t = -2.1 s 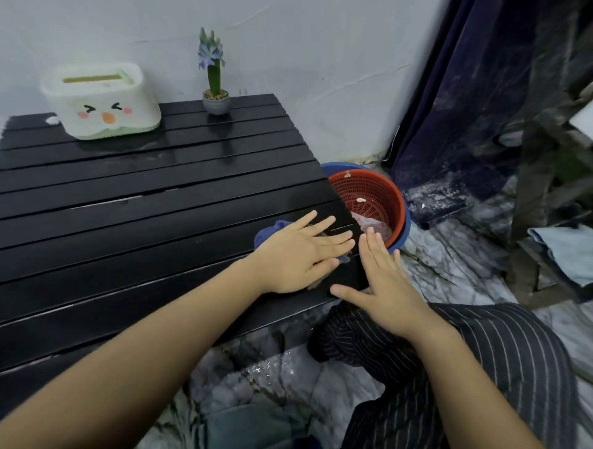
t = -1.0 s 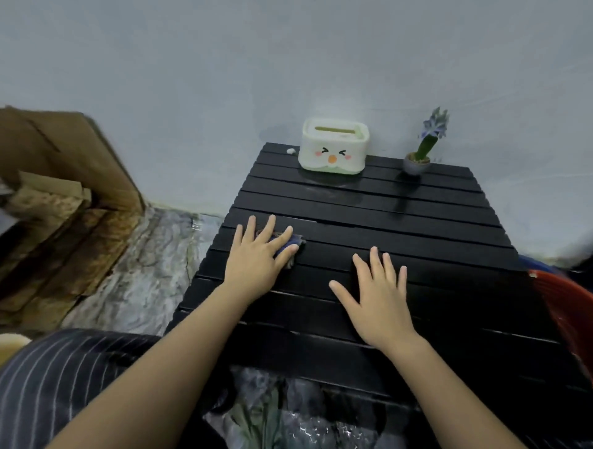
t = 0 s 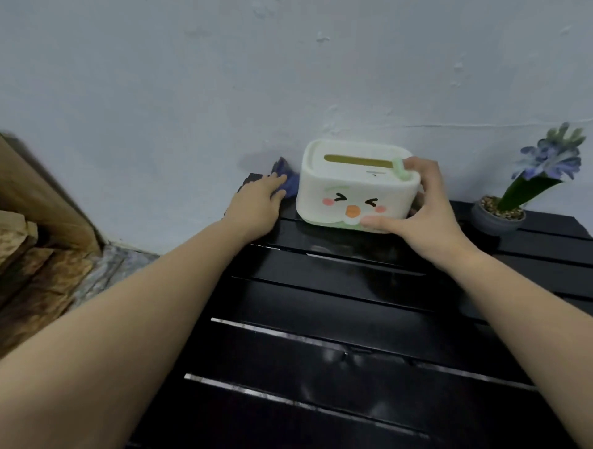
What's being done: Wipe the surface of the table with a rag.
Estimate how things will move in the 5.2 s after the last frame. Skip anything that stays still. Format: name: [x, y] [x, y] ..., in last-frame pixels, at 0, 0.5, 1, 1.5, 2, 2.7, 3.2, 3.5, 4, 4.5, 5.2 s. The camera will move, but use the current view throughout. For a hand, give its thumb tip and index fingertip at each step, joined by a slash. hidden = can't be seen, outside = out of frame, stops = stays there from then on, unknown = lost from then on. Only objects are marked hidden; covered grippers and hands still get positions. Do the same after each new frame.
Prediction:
blue rag: [284, 180] [313, 226] [380, 248] [325, 187] [424, 228] [428, 266] [271, 195] [262, 262] [252, 241] [304, 363] outside
white tissue box with cartoon face: [357, 187] [418, 148] [438, 124] [440, 115] [432, 124] [412, 152] [382, 192] [377, 191] stops
small white scrap: [327, 432] [327, 432] [327, 432] [327, 432] [327, 432] [327, 432] [327, 432] [327, 432] [327, 432] [327, 432] outside
left hand: [278, 189]/[282, 173] [307, 214]/[326, 207] [364, 242]/[378, 237] [328, 198]/[321, 183] [401, 234]/[420, 220] [409, 271]/[429, 257] [258, 201]/[269, 190] [242, 270]/[264, 257] [246, 259]/[243, 227] [279, 371]/[283, 325] outside
right hand: [365, 223]/[399, 169] [427, 190]/[490, 140] [449, 167]/[524, 110] [454, 157]/[528, 98] [445, 163]/[514, 107] [429, 187]/[479, 139] [393, 220]/[434, 181] [384, 221]/[434, 168] [449, 374]/[467, 326] outside unknown

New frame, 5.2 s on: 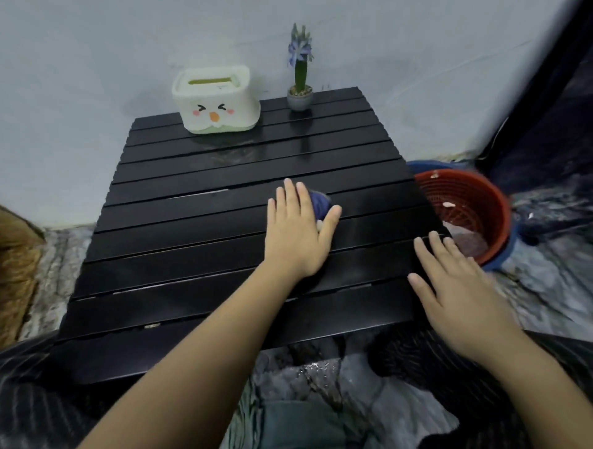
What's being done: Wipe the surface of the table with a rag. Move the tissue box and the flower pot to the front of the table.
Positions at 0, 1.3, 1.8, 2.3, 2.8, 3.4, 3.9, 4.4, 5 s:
blue rag: [317, 205] [440, 205] [259, 254] [365, 273] [194, 292] [110, 299] [100, 306] stops
small white scrap: [320, 225] [458, 208] hidden hidden hidden hidden hidden hidden hidden
left hand: [332, 208]/[297, 185] [435, 205]/[439, 181] [253, 268]/[261, 236] [361, 284]/[354, 251] [190, 303]/[180, 272] [109, 304]/[96, 288] [203, 225]/[190, 199] [191, 134]/[163, 98] [191, 120]/[171, 83]
right hand: [417, 266]/[420, 235] [415, 273]/[421, 242] [417, 273]/[423, 240] [414, 275]/[422, 240] [293, 300]/[307, 256] [272, 298]/[288, 267] [238, 227]/[251, 211] [218, 121]/[234, 84] [226, 115]/[241, 77]

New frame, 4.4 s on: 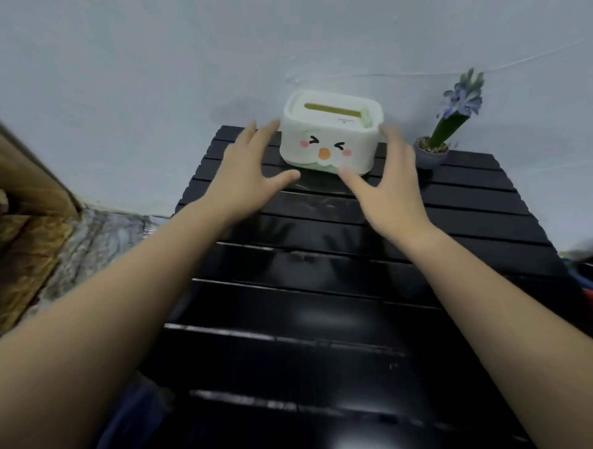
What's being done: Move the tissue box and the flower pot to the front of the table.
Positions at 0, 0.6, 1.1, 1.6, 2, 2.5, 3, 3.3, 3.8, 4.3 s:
white tissue box with cartoon face: [330, 132] [331, 135] [315, 180] [305, 208] stops
small gray pot with purple flower: [431, 150] [431, 150] [431, 150] [431, 150] [431, 150] [430, 152] [437, 168] [426, 221] [396, 229] [398, 227]
left hand: [299, 173]/[277, 119] [297, 152]/[290, 102] [273, 210]/[258, 144] [283, 239]/[270, 168] [453, 253]/[468, 220] [425, 267]/[414, 253] [427, 265]/[418, 245] [427, 309]/[422, 267] [400, 376]/[387, 328] [402, 375]/[388, 324]
right hand: [343, 168]/[376, 126] [344, 158]/[377, 116] [339, 216]/[377, 156] [363, 270]/[421, 194] [490, 189]/[498, 156] [416, 161]/[413, 141] [430, 180]/[420, 157] [418, 239]/[406, 213] [388, 250]/[378, 218] [385, 257]/[384, 220]

